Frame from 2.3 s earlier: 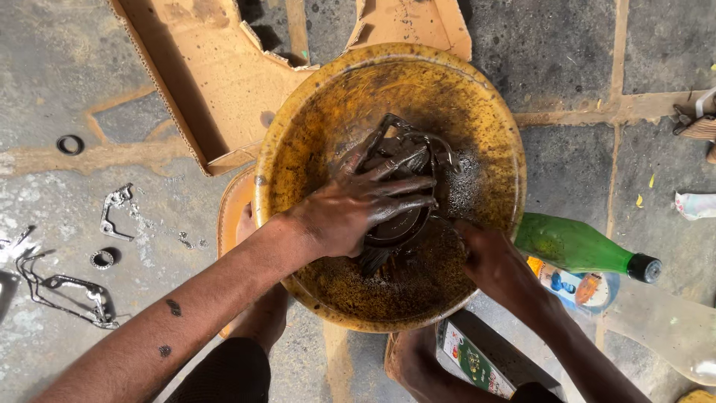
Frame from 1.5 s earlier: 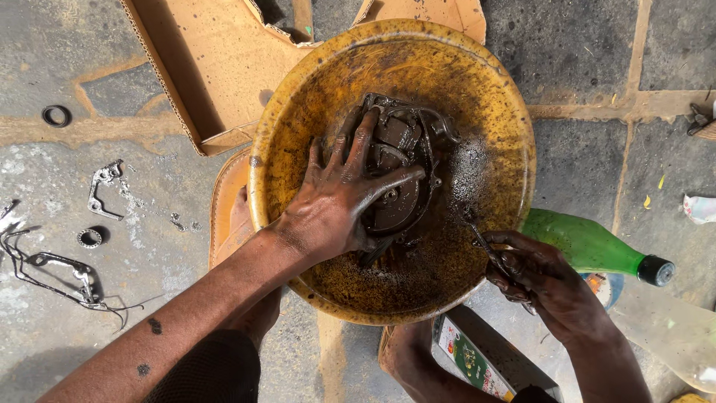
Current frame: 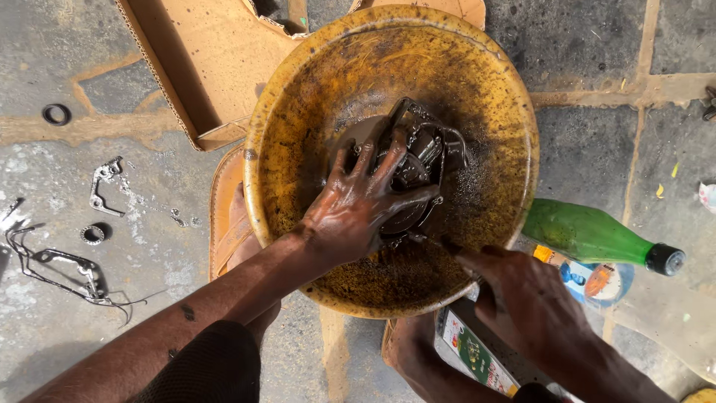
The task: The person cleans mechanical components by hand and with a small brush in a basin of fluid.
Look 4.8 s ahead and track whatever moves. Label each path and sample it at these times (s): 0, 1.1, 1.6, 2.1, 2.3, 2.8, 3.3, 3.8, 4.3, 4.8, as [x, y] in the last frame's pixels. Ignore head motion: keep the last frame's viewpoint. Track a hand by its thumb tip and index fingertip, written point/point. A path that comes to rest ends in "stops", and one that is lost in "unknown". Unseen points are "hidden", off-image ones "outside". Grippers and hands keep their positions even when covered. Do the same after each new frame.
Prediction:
small grimy toothbrush: [456, 251] [495, 197] [488, 189] [492, 187] [490, 183] [485, 214] [462, 243] [503, 184] [481, 201] [454, 230]
left hand: [379, 212]/[433, 197] [383, 214]/[438, 204] [375, 203]/[437, 199] [388, 198]/[444, 198] [374, 202]/[439, 199] [375, 209]/[439, 202] [371, 211]/[433, 201] [376, 220]/[438, 200] [399, 240]/[431, 162] [397, 240]/[431, 170]
right hand: [480, 285]/[458, 240] [519, 210]/[491, 181] [517, 206]/[485, 176] [519, 216]/[485, 188] [517, 204]/[480, 176] [510, 243]/[479, 205] [495, 274]/[465, 238] [534, 218]/[489, 184] [510, 239]/[472, 192] [484, 254]/[446, 223]

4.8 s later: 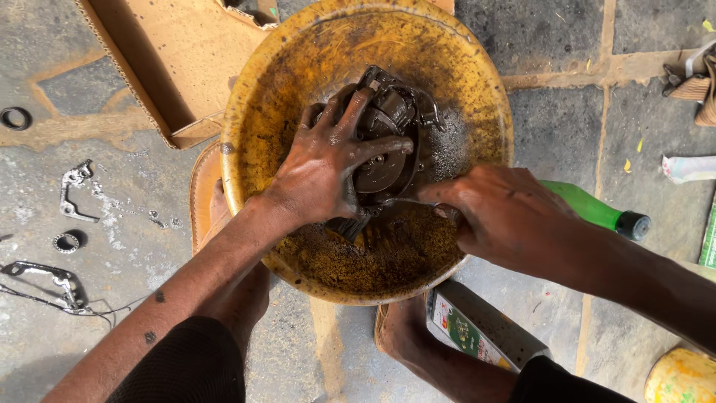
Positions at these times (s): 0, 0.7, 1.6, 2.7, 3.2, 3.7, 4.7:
dark oily metal engine casing: [375, 143] [384, 144] [385, 151] [388, 151] [376, 143] [369, 146] [371, 169]
small grimy toothbrush: [431, 203] [424, 197] [434, 202] [484, 135] [491, 151] [509, 153] [490, 167]
left hand: [375, 218]/[403, 142] [355, 188]/[409, 159] [344, 192]/[406, 166] [349, 176]/[422, 163] [365, 225]/[409, 154] [359, 205]/[404, 121] [366, 219]/[403, 149]
right hand: [462, 224]/[422, 196] [464, 209]/[421, 196] [471, 213]/[436, 197] [518, 151]/[488, 135] [531, 180]/[511, 153] [542, 195]/[510, 157] [508, 199]/[488, 173]

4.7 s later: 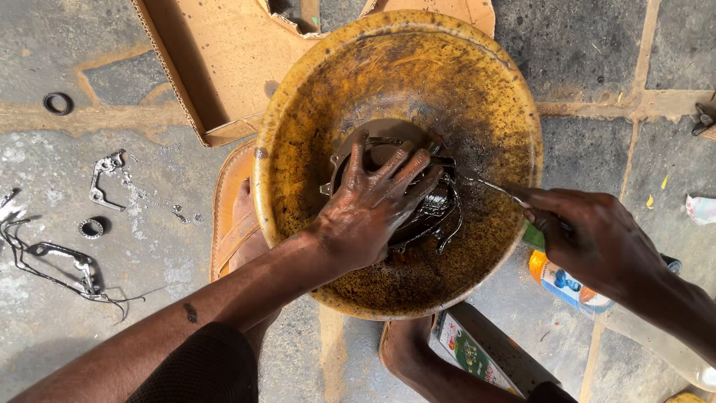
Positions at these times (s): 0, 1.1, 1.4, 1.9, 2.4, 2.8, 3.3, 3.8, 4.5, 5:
dark oily metal engine casing: [397, 193] [398, 192] [395, 201] [396, 201] [401, 199] [398, 197] [399, 206] [396, 211] [406, 212] [399, 206]
small grimy toothbrush: [517, 199] [494, 216] [484, 218] [491, 241] [514, 216] [478, 252] [487, 251] [481, 210] [464, 236] [459, 229]
left hand: [388, 241]/[432, 176] [387, 245]/[434, 194] [383, 248]/[417, 221] [382, 259]/[430, 202] [379, 261]/[426, 202] [383, 241]/[437, 186] [386, 213]/[437, 196] [366, 214]/[432, 206] [363, 274]/[430, 183] [360, 277]/[421, 181]
right hand: [534, 233]/[515, 205] [505, 244]/[486, 212] [504, 247]/[475, 214] [501, 251]/[484, 225] [558, 262]/[519, 222] [506, 294]/[480, 247] [537, 295]/[495, 247] [495, 243]/[476, 211] [488, 277]/[475, 245] [455, 266]/[458, 223]

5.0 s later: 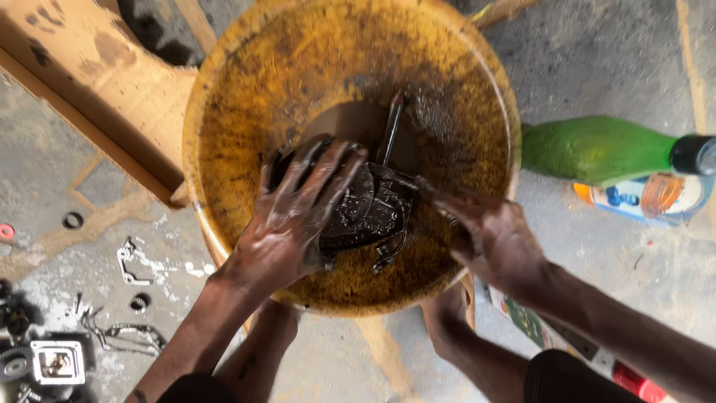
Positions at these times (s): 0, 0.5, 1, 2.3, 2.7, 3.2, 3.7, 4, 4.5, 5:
dark oily metal engine casing: [347, 204] [346, 206] [347, 200] [351, 149] [344, 142] [351, 136] [351, 137] [346, 133] [351, 147] [340, 141]
small grimy toothbrush: [439, 199] [430, 204] [445, 202] [410, 175] [415, 181] [407, 156] [434, 141] [429, 158] [424, 159] [398, 178]
left hand: [339, 286]/[350, 173] [350, 281]/[349, 167] [348, 282]/[343, 159] [402, 219]/[354, 106] [396, 201]/[343, 93] [409, 188]/[353, 82] [407, 200]/[355, 92] [406, 199]/[345, 94] [402, 196]/[347, 92] [408, 193]/[339, 89]
right hand: [451, 239]/[430, 195] [462, 238]/[443, 206] [481, 232]/[465, 207] [432, 212]/[421, 186] [435, 216]/[421, 190] [428, 194]/[413, 165] [444, 194]/[426, 150] [448, 206]/[432, 160] [443, 188]/[430, 150] [431, 197]/[402, 170]

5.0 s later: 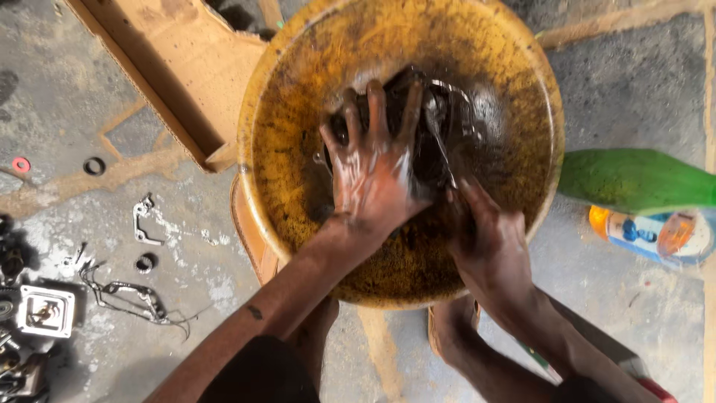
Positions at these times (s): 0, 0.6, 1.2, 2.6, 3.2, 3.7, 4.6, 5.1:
dark oily metal engine casing: [397, 132] [394, 133] [397, 148] [401, 163] [351, 198] [410, 141] [391, 139] [387, 149]
small grimy toothbrush: [451, 177] [461, 147] [490, 159] [504, 200] hidden hidden [455, 186] [463, 164]
left hand: [451, 195]/[410, 81] [439, 202]/[404, 81] [447, 217]/[406, 113] [436, 219]/[418, 124] [424, 189]/[365, 99] [432, 159]/[356, 77] [458, 200]/[391, 94] [446, 201]/[392, 97]
right hand: [480, 200]/[457, 170] [476, 192]/[469, 163] [502, 191]/[486, 149] [509, 223]/[505, 189] [517, 211]/[524, 167] [520, 196]/[528, 158] [482, 222]/[461, 182] [482, 212]/[461, 181]

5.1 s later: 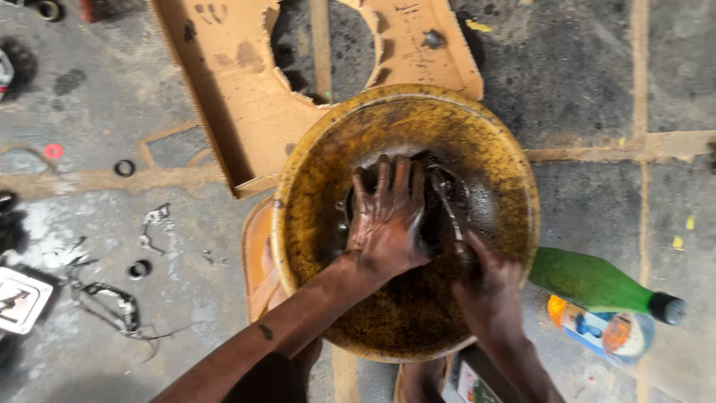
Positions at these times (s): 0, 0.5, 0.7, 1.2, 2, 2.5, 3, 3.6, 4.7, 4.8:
dark oily metal engine casing: [403, 204] [393, 207] [391, 205] [395, 201] [409, 188] [405, 198] [407, 204] [390, 214] [419, 213] [419, 215]
small grimy toothbrush: [458, 229] [437, 261] [434, 241] [447, 255] [462, 221] [443, 213] [455, 227] [463, 250] [481, 268] [479, 260]
left hand: [441, 257]/[416, 166] [425, 259]/[404, 174] [424, 264]/[404, 176] [424, 257]/[406, 165] [441, 240]/[415, 148] [405, 217]/[392, 160] [396, 203]/[396, 166] [423, 252]/[398, 174] [467, 269]/[425, 176] [466, 277]/[430, 181]
right hand: [467, 272]/[454, 243] [438, 271]/[441, 246] [443, 270]/[443, 244] [453, 278]/[454, 255] [461, 256]/[465, 216] [450, 231]/[450, 202] [455, 241]/[461, 210] [477, 262]/[494, 243] [488, 311]/[485, 268] [498, 319]/[489, 273]

